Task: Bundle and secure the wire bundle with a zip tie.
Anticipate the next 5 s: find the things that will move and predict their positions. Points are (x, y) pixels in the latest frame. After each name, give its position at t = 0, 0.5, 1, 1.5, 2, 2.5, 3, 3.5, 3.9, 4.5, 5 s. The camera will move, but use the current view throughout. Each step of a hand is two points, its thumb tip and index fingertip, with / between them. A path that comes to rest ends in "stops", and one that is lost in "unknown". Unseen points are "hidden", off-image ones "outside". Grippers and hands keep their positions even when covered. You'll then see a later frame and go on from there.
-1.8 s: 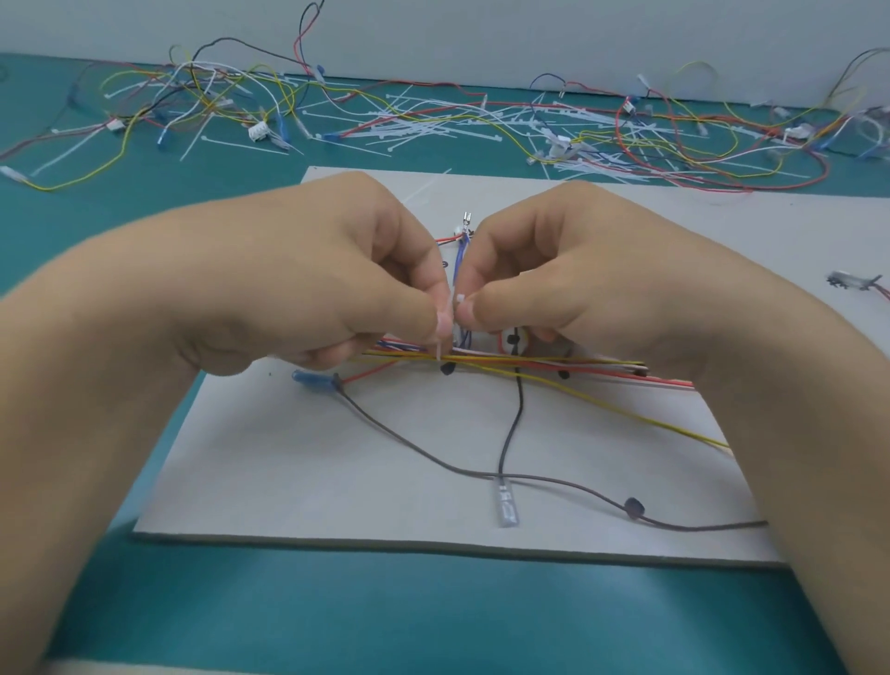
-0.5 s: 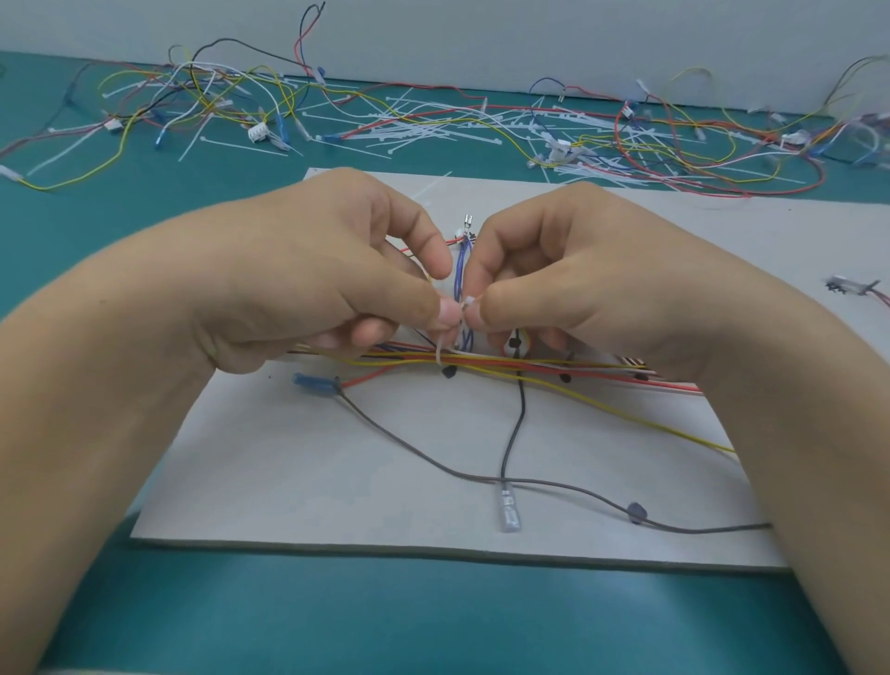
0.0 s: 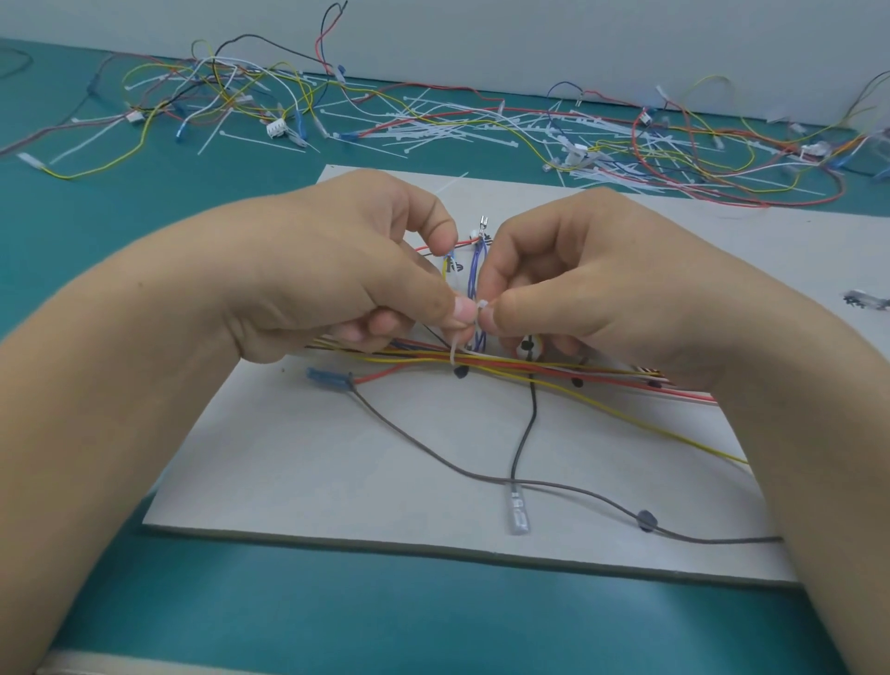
left hand: (466, 317)/(442, 259) (472, 322)/(441, 258) (468, 346)/(436, 259) (469, 327)/(437, 260) (471, 333)/(438, 260) (472, 346)/(433, 255) stops

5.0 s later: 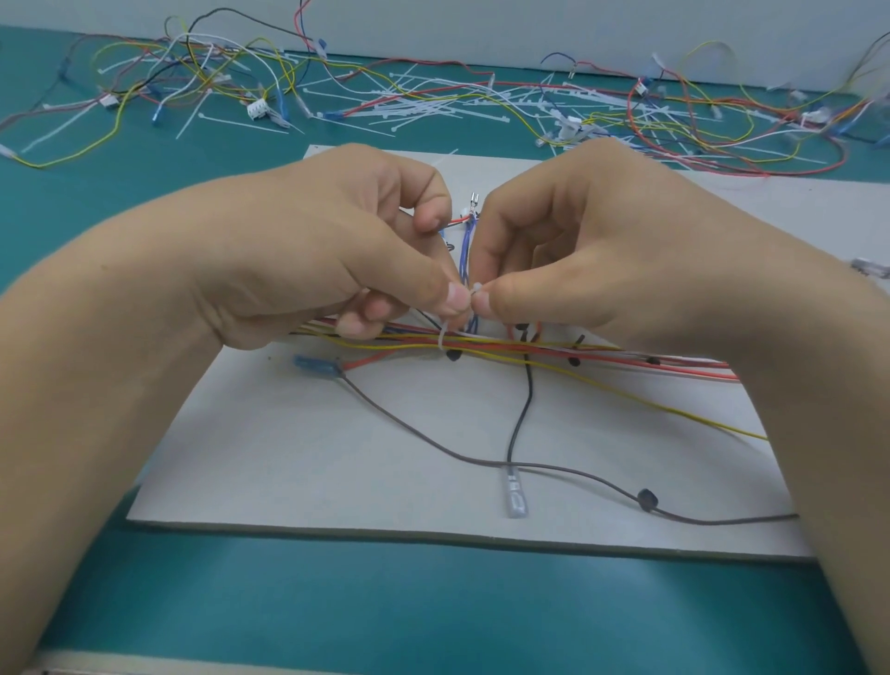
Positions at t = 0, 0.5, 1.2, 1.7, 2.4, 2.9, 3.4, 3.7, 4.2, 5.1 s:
white zip tie: (442, 331) (444, 331) (441, 309) (468, 270) (526, 199) (533, 197) (524, 225) (514, 221) (502, 182) (498, 201)
left hand: (459, 327)/(418, 231) (462, 310)/(417, 234) (442, 336)/(430, 274) (439, 302)/(409, 236) (439, 364)/(452, 305) (465, 358)/(458, 312) (460, 361)/(453, 309) (457, 360)/(455, 310) (459, 359)/(451, 315) (458, 363)/(455, 309)
right hand: (483, 302)/(488, 306) (480, 301)/(484, 305) (444, 302)/(470, 296) (493, 240)/(496, 248) (566, 150)/(586, 167) (568, 159)/(596, 175) (537, 199)/(561, 210) (530, 194)/(541, 206) (509, 166)/(541, 138) (516, 186)/(530, 158)

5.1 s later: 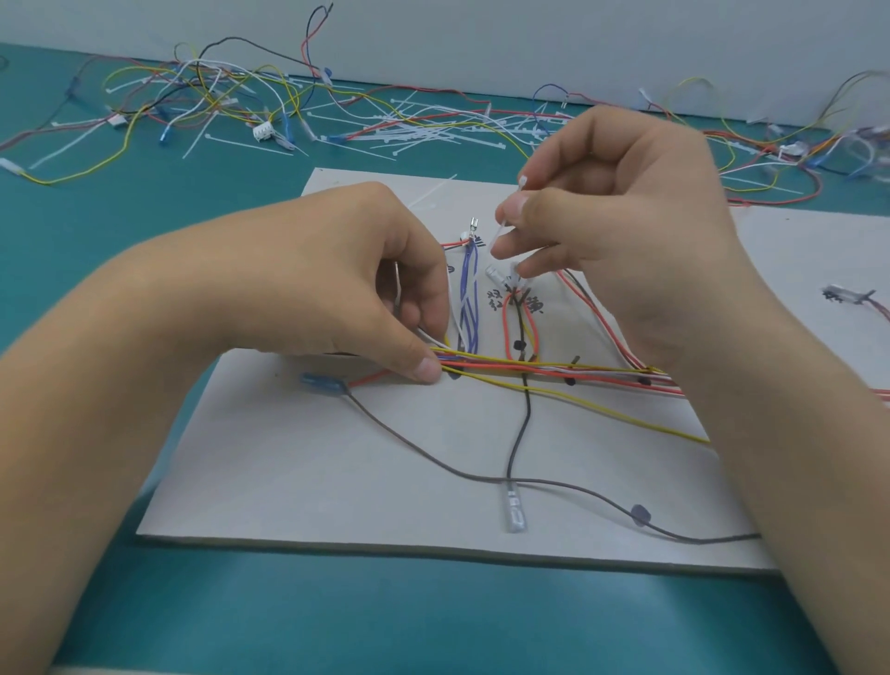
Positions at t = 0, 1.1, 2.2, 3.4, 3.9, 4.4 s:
white zip tie: (499, 228) (463, 296) (461, 316) (468, 326) (466, 323) (470, 300)
left hand: (462, 381)/(458, 329) (469, 383)/(441, 329) (470, 404)/(452, 405) (480, 373)/(477, 362) (454, 337)/(447, 351) (472, 314)/(455, 282)
right hand: (516, 215)/(529, 189) (481, 278)/(479, 264) (467, 295)/(463, 283) (477, 299)/(472, 289) (472, 304)/(475, 291) (465, 314)/(469, 297)

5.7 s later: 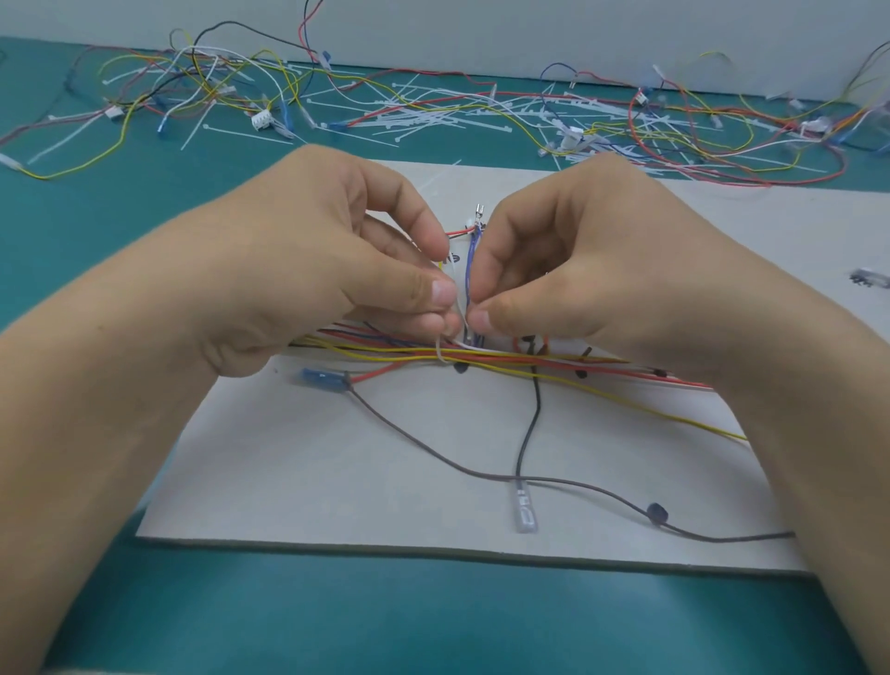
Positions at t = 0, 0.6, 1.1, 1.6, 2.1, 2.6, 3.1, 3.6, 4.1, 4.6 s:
left hand: (448, 311)/(436, 268) (449, 308)/(440, 279) (450, 309)/(441, 279) (442, 311)/(435, 283) (447, 311)/(441, 285) (449, 316)/(450, 268) (447, 311)/(447, 268) (445, 309)/(440, 275) (449, 311)/(438, 283) (451, 312)/(439, 284)
right hand: (476, 328)/(478, 309) (477, 311)/(501, 255) (477, 312)/(499, 257) (481, 309)/(503, 257) stops

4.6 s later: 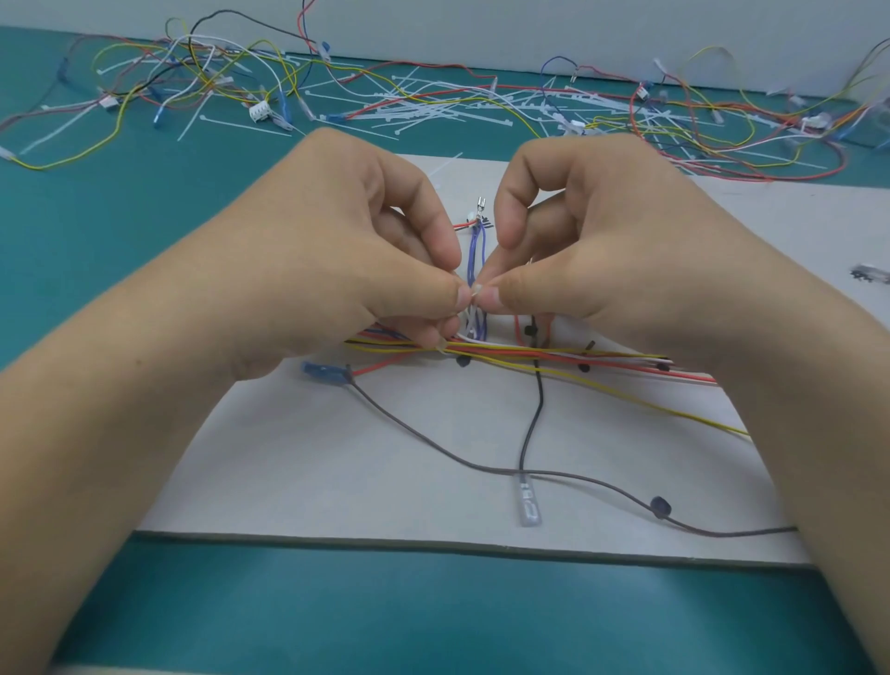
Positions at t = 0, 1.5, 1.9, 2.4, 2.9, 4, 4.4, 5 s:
white zip tie: (441, 335) (436, 340) (439, 338) (446, 339) (453, 330) (460, 324) (466, 313) (470, 304)
left hand: (453, 305)/(442, 276) (454, 305)/(446, 273) (460, 305)/(450, 273) (474, 323)/(451, 279) (480, 313)/(453, 273) (474, 312)/(466, 272) (474, 335)/(466, 282) (467, 331)/(463, 291)
right hand: (487, 305)/(508, 254) (477, 312)/(500, 254) (486, 296)/(492, 250) (495, 302)/(498, 248) (499, 300)/(507, 254) (499, 262)/(513, 231) (502, 252)/(521, 214) (496, 266)/(509, 205)

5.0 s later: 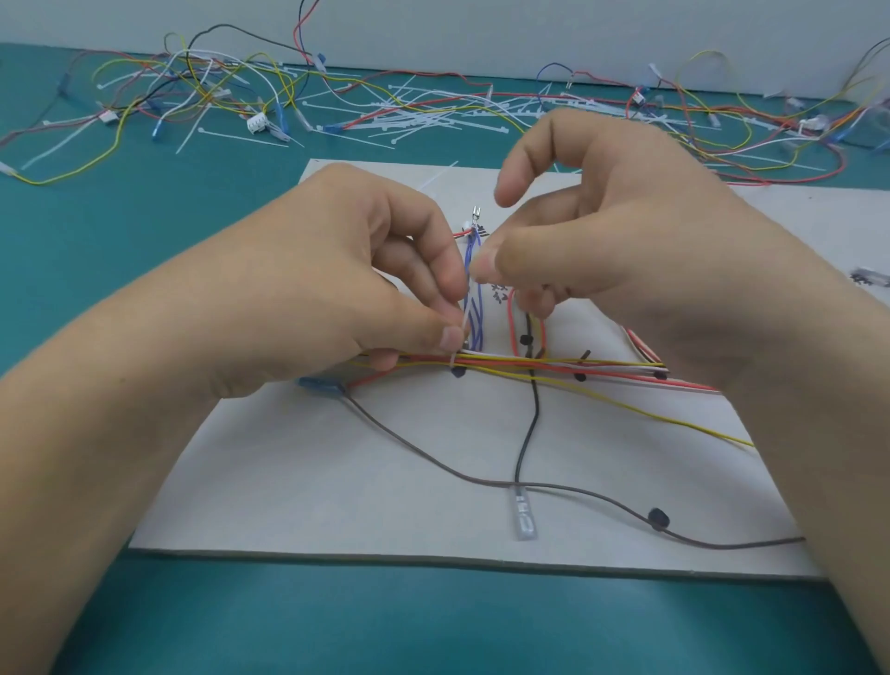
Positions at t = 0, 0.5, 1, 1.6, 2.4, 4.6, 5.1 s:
white zip tie: (464, 315) (464, 314) (467, 311) (466, 308) (474, 309) (473, 288) (459, 287)
left hand: (462, 342)/(457, 302) (466, 340)/(462, 289) (465, 352)/(472, 290) (469, 356)/(481, 285) (469, 357)/(491, 278) (484, 347)/(470, 331) (451, 346)/(456, 342)
right hand: (490, 277)/(501, 216) (469, 282)/(475, 281) (477, 267)/(481, 270) (472, 259)/(484, 263) (478, 249)/(511, 262) unknown

